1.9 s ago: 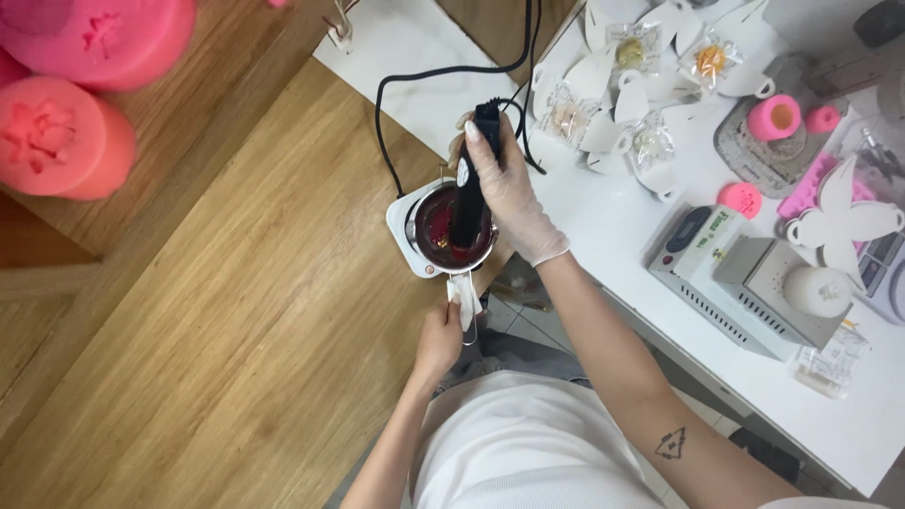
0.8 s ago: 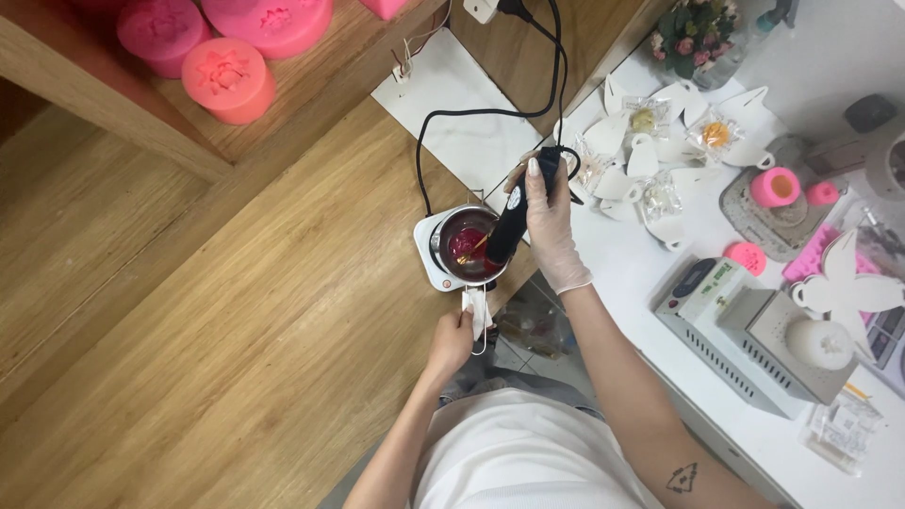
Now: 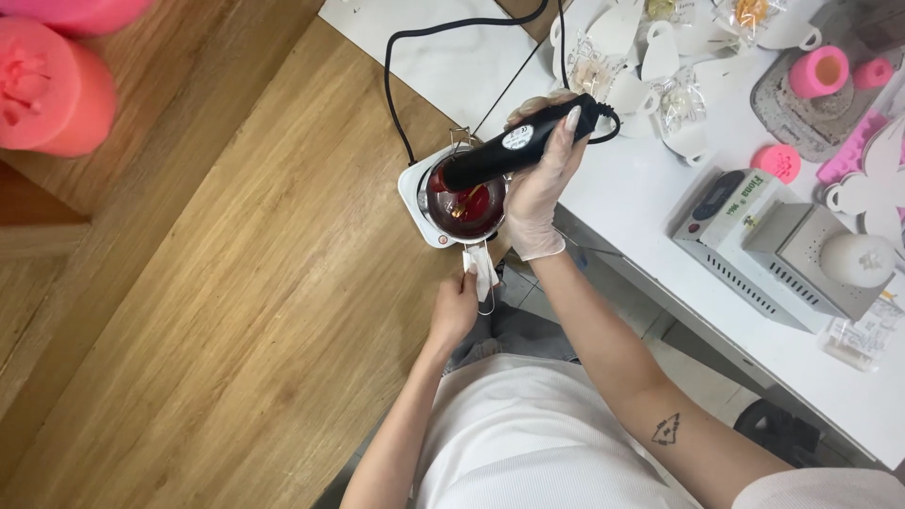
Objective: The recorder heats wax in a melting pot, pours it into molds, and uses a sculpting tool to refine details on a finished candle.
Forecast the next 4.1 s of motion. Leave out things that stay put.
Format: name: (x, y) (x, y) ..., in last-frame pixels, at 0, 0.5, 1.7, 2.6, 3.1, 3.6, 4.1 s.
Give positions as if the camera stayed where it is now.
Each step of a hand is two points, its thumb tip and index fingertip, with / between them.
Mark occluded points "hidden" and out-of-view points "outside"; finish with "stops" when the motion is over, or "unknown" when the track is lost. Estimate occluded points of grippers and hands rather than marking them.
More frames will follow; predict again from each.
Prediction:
black heat gun with red nozzle: (512, 146) (522, 157) (518, 168) (522, 131) (514, 142) (506, 143) (501, 143)
right hand: (573, 120)/(561, 101) (580, 137)/(566, 120) (585, 145)/(567, 132) (550, 125)/(570, 87) (539, 128)/(545, 93) (532, 129)/(539, 90) (527, 133)/(534, 98)

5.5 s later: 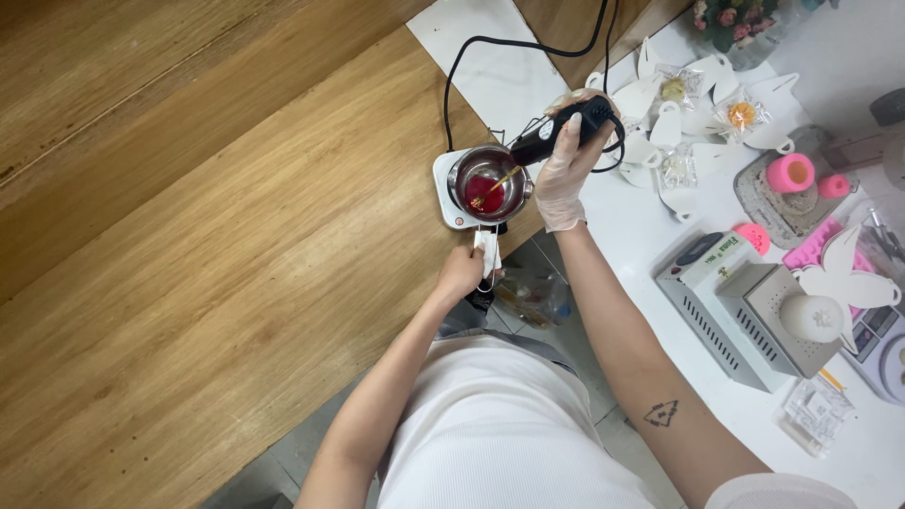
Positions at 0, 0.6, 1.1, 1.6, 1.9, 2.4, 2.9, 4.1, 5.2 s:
black heat gun with red nozzle: (557, 133) (558, 136) (553, 138) (539, 140) (541, 138) (545, 128) (587, 126) (578, 113) (543, 127)
right hand: (578, 118)/(585, 98) (579, 120)/(583, 100) (574, 124)/(583, 103) (545, 127)/(553, 106) (546, 126)/(554, 105) (563, 112)/(573, 90) (618, 107)/(649, 89) (622, 98)/(653, 86) (552, 106)/(550, 89)

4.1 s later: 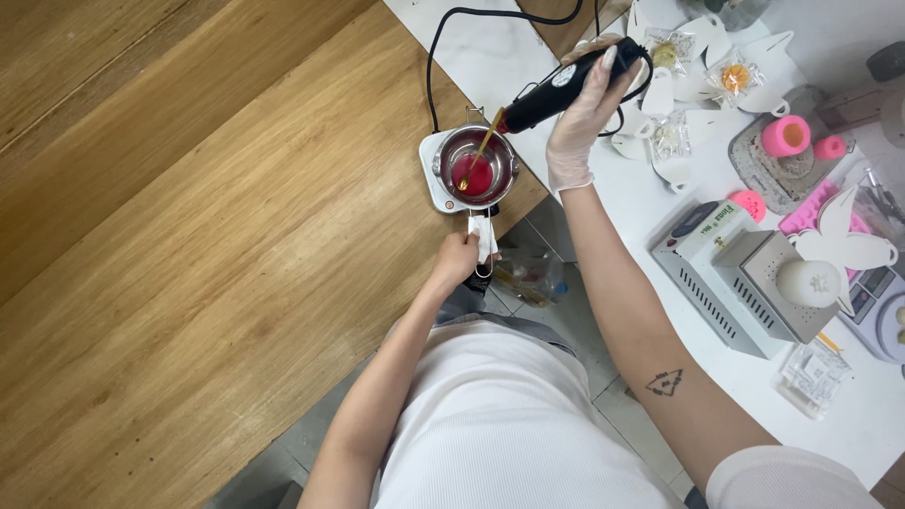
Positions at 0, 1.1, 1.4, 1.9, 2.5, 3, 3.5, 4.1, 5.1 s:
black heat gun with red nozzle: (566, 86) (529, 101) (527, 100) (510, 99) (506, 101) (502, 102) (502, 106) (503, 109) (602, 146)
long gold spoon: (481, 147) (481, 147) (481, 147) (481, 147) (481, 147) (481, 147) (481, 147) (481, 147) (564, 89)
right hand: (610, 68)/(642, 55) (537, 78)/(535, 60) (531, 79)/(532, 57) (505, 81)/(506, 59) (501, 80)/(503, 57) (500, 83)/(500, 59) (496, 84)/(496, 65) (497, 84)/(495, 66) (677, 162)/(644, 140)

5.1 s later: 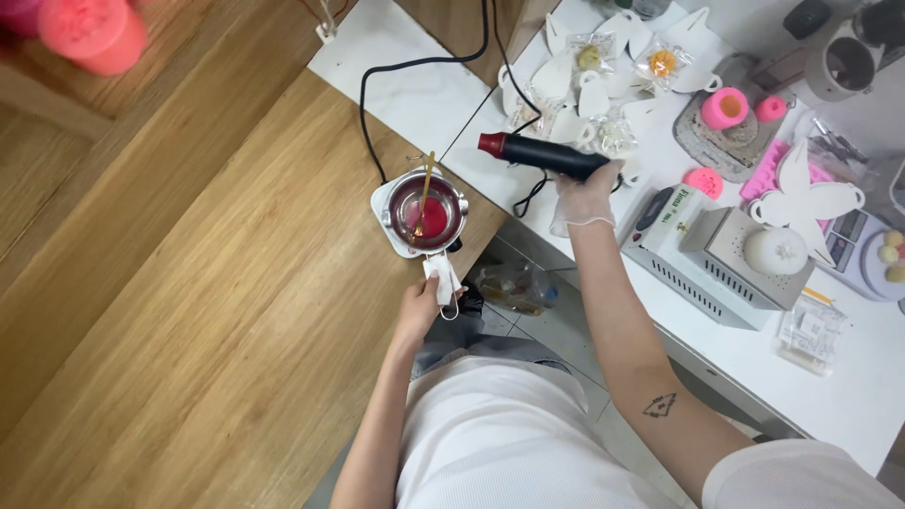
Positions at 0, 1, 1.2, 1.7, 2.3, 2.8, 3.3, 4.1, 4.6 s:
black heat gun with red nozzle: (547, 156) (503, 154) (508, 158) (485, 184) stops
steel melting pot with paper-wrapped handle: (426, 211) (433, 199) (432, 198) (538, 205) (687, 230) (728, 237) (745, 250) (733, 246) (728, 246)
long gold spoon: (424, 194) (456, 142) (463, 140) (643, 117) outside outside outside outside outside
left hand: (434, 272)/(448, 281) (455, 250)/(469, 260) (450, 247)/(463, 261) (536, 267)/(539, 288) (664, 282)/(646, 306) (716, 291)/(691, 315) (750, 308)/(732, 333) (734, 310)/(720, 326) (729, 311)/(716, 321)
right hand: (625, 155)/(590, 139) (560, 168)/(537, 167) (562, 177)/(536, 178) (619, 171)/(605, 157) (763, 229)/(788, 219) (792, 241)/(769, 239) (845, 242)/(817, 241) (835, 249)/(809, 247) (839, 251)/(813, 249)

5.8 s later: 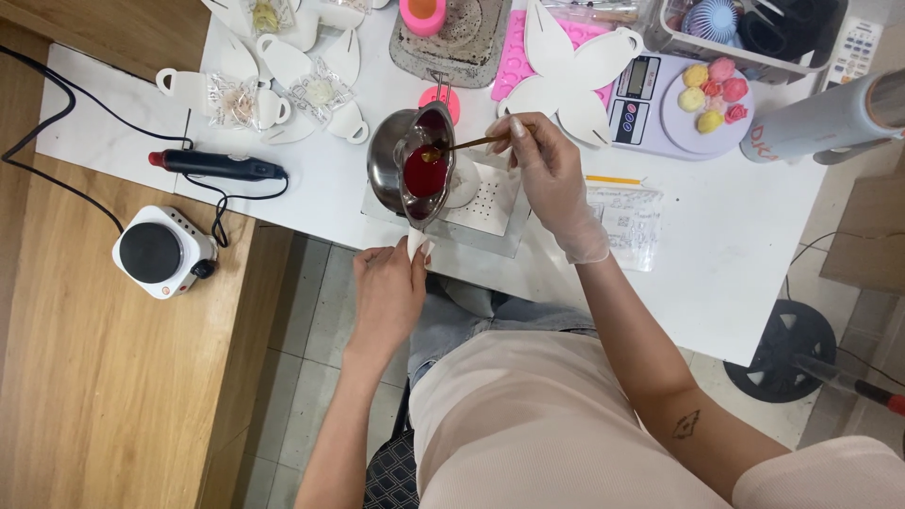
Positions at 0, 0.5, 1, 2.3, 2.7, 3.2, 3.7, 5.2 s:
steel melting pot with paper-wrapped handle: (412, 164) (412, 166) (414, 164) (415, 165) (414, 163) (413, 158) (410, 134) (410, 123)
long gold spoon: (470, 144) (470, 146) (474, 143) (477, 141) (478, 140) (479, 127) (476, 95) (474, 93)
left hand: (420, 255)/(418, 256) (421, 254)/(415, 254) (419, 256)/(418, 256) (416, 255)/(409, 253) (413, 255)/(407, 253) (403, 255)/(397, 245) (395, 233)/(388, 222) (395, 222)/(386, 213)
right hand: (516, 126)/(496, 130) (516, 130)/(496, 133) (522, 128)/(502, 132) (526, 131)/(504, 133) (528, 129)/(506, 131) (518, 111)/(500, 116) (510, 73)/(493, 82) (507, 69)/(487, 82)

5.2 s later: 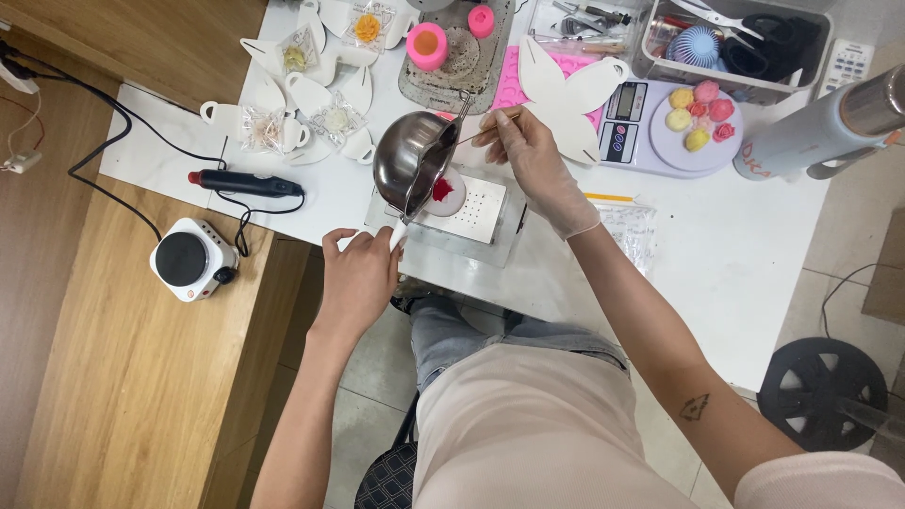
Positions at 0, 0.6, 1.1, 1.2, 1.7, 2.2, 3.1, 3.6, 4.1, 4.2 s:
steel melting pot with paper-wrapped handle: (416, 161) (415, 160) (404, 160) (402, 162) (400, 190) (410, 274) (371, 264) (371, 260) (354, 253) (350, 253)
long gold spoon: (472, 137) (475, 137) (474, 156) (474, 159) (467, 173) (442, 268) (390, 287) (382, 280) (378, 262) (375, 261)
left hand: (396, 248)/(390, 240) (396, 249)/(391, 238) (398, 245)/(396, 246) (399, 248)/(400, 250) (415, 264)/(429, 279) (426, 350)/(442, 367) (380, 333)/(392, 354) (379, 331)/(394, 349) (368, 322)/(382, 340) (365, 321)/(380, 339)
right hand: (502, 117)/(485, 128) (509, 112)/(493, 125) (519, 122)/(505, 136) (520, 126)/(506, 138) (519, 148)/(501, 155) (500, 265)/(481, 263) (422, 299)/(417, 289) (412, 298)/(408, 289) (411, 303)/(413, 278) (417, 301)/(420, 278)

